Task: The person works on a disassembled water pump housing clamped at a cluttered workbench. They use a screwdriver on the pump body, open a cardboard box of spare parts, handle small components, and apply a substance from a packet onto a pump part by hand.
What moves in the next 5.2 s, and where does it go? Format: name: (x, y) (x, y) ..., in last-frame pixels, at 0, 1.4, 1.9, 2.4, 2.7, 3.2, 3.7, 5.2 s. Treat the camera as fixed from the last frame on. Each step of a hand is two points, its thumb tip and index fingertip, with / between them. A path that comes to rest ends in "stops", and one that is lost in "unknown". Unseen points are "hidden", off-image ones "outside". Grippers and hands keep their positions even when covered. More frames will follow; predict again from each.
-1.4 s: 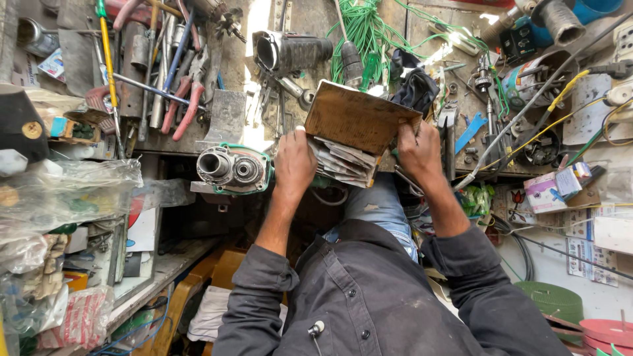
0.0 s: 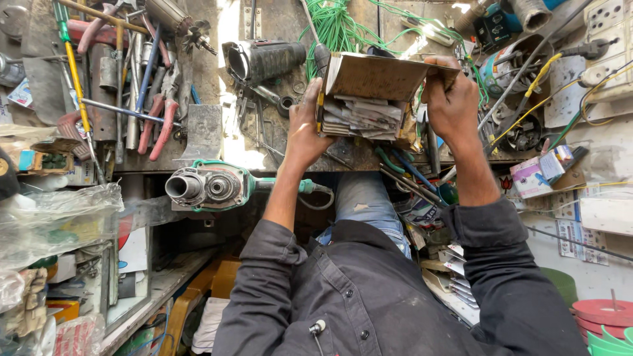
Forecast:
yellow cardboard parts box: (368, 99) (333, 160) (336, 162) (333, 163) (334, 165) (336, 166) (335, 166) (346, 180)
left hand: (342, 141)/(319, 82) (290, 158)/(289, 126) (297, 153)/(293, 127) (286, 163)/(290, 136) (285, 165)/(291, 144) (286, 171)/(300, 137) (281, 169)/(295, 138) (343, 202)/(302, 159)
right hand: (432, 71)/(428, 60) (365, 189)/(378, 133) (374, 180)/(375, 143) (370, 187)/(370, 148) (368, 189)/(371, 150) (354, 199)/(373, 158) (354, 198)/(372, 157) (392, 188)/(412, 152)

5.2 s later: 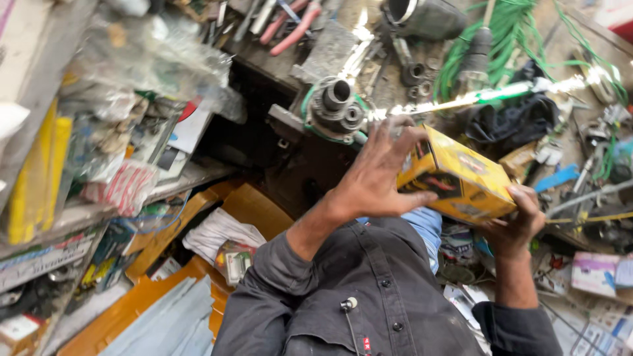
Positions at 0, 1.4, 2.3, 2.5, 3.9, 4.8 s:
yellow cardboard parts box: (457, 178) (246, 236) stops
small green rubber ring: hidden (447, 146) (443, 182) (447, 184) (401, 152) (404, 153)
left hand: (429, 197)/(421, 135) (262, 227)/(247, 238) (386, 124)/(391, 107) (386, 118)/(389, 109) (395, 147)/(395, 140) (405, 147)/(401, 137)
right hand: (459, 209)/(511, 187) (450, 150)/(454, 138) (448, 183)/(448, 177) (450, 185)/(451, 180) (402, 161)/(407, 147) (403, 167)/(402, 161)

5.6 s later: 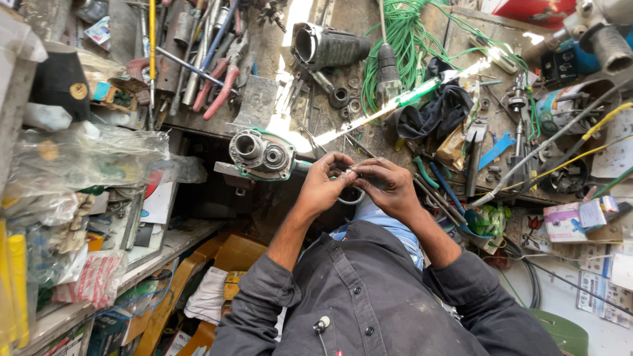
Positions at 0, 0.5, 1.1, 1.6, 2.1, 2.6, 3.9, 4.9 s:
crumpled grease packet: (452, 148) (452, 148) (461, 136) (460, 142) (401, 111) (411, 129) (321, 168) (283, 196)
small metal piston part: (341, 173) (326, 128) (336, 123) (331, 133) hidden hidden hidden hidden
dark-handled metal hand tool: (473, 161) (476, 139) (481, 170) stops
left hand: (355, 173)/(352, 162) (332, 146)/(335, 140) (351, 144)/(349, 127) (415, 164)/(406, 139) (408, 164)/(410, 132) (381, 165)/(390, 148) (321, 175)/(318, 167) (303, 200)/(301, 185)
right hand: (357, 182)/(357, 168) (468, 151)/(480, 148) (458, 141)/(480, 139) (452, 159)/(454, 146) (391, 166)/(392, 165) (411, 151)/(408, 136) (336, 172)/(331, 157) (316, 200)/(305, 170)

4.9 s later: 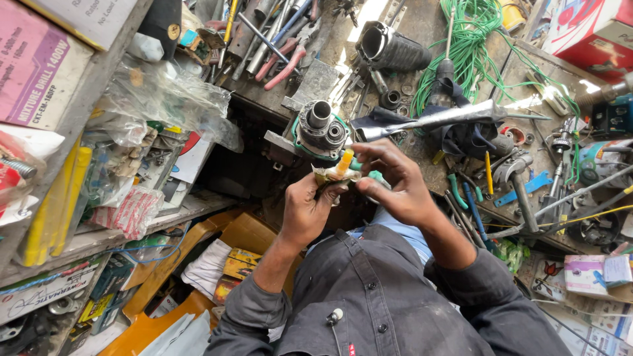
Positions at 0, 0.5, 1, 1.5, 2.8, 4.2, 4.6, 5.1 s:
crumpled grease packet: (336, 172) (337, 172) (267, 133) (292, 92) (283, 105) (284, 117) (299, 150) (312, 177)
left hand: (345, 185)/(344, 171) (338, 178)/(338, 169) (285, 150)/(239, 116) (343, 125)/(325, 94) (334, 133)/(312, 99) (313, 131)/(275, 100) (306, 162)/(306, 139) (318, 182)/(316, 176)
right hand: (358, 187)/(353, 157) (367, 185)/(352, 156) (361, 136)/(337, 90) (364, 125)/(336, 109) (370, 127)/(345, 84) (378, 130)/(355, 81) (355, 167)/(332, 122) (336, 188)/(325, 145)

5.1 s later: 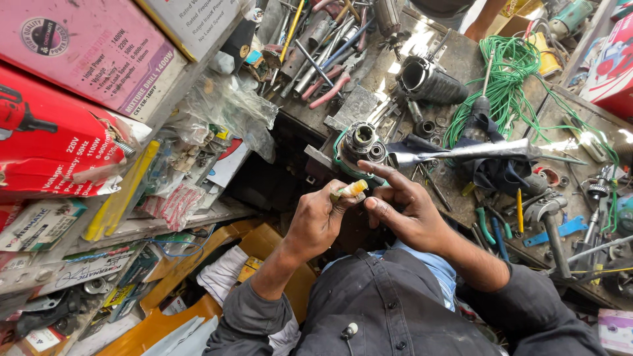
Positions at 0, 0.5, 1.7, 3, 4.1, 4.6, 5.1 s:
crumpled grease packet: (347, 193) (348, 198) (345, 116) (340, 119) (273, 181) (322, 191) (367, 206)
left hand: (353, 198)/(351, 193) (352, 205)/(344, 202) (384, 144)/(374, 114) (377, 147)/(365, 120) (296, 179)/(280, 152) (334, 198)/(313, 175) (360, 226)/(350, 191)
right hand: (370, 205)/(362, 164) (376, 214)/(361, 178) (407, 154)/(381, 126) (410, 147)/(370, 132) (487, 141)/(491, 115) (456, 175)/(467, 146) (377, 207)/(399, 170)

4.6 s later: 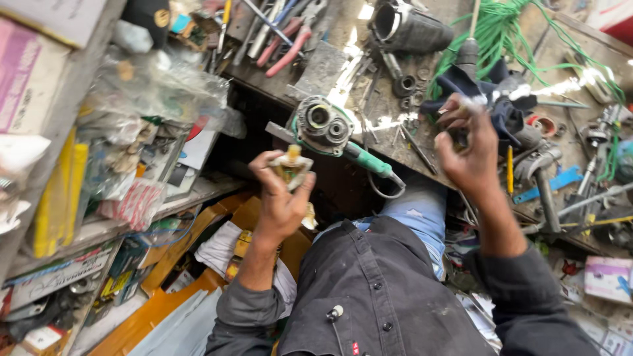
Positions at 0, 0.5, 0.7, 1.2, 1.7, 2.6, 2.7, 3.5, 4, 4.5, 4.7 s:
crumpled grease packet: (292, 169) (339, 183) (355, 167) (356, 162) (350, 162) (344, 170) (345, 170) (332, 175) (334, 183) stops
left hand: (307, 175)/(279, 153) (334, 204)/(317, 170) (335, 196)/(329, 174) (343, 189)/(329, 186) (349, 192)/(329, 176) (340, 184)/(326, 174) (337, 186)/(323, 166) (344, 180)/(329, 171) (341, 188)/(324, 163) (334, 189)/(321, 174) (329, 185)/(319, 174)
right hand: (438, 136)/(449, 103) (349, 184)/(371, 140) (375, 161)/(403, 122) (373, 151)/(399, 116) (349, 177)/(391, 114) (337, 193)/(374, 126) (337, 192)/(373, 126) (335, 195)/(359, 134) (333, 203)/(352, 143) (344, 198)/(340, 167) (344, 199)/(340, 170)

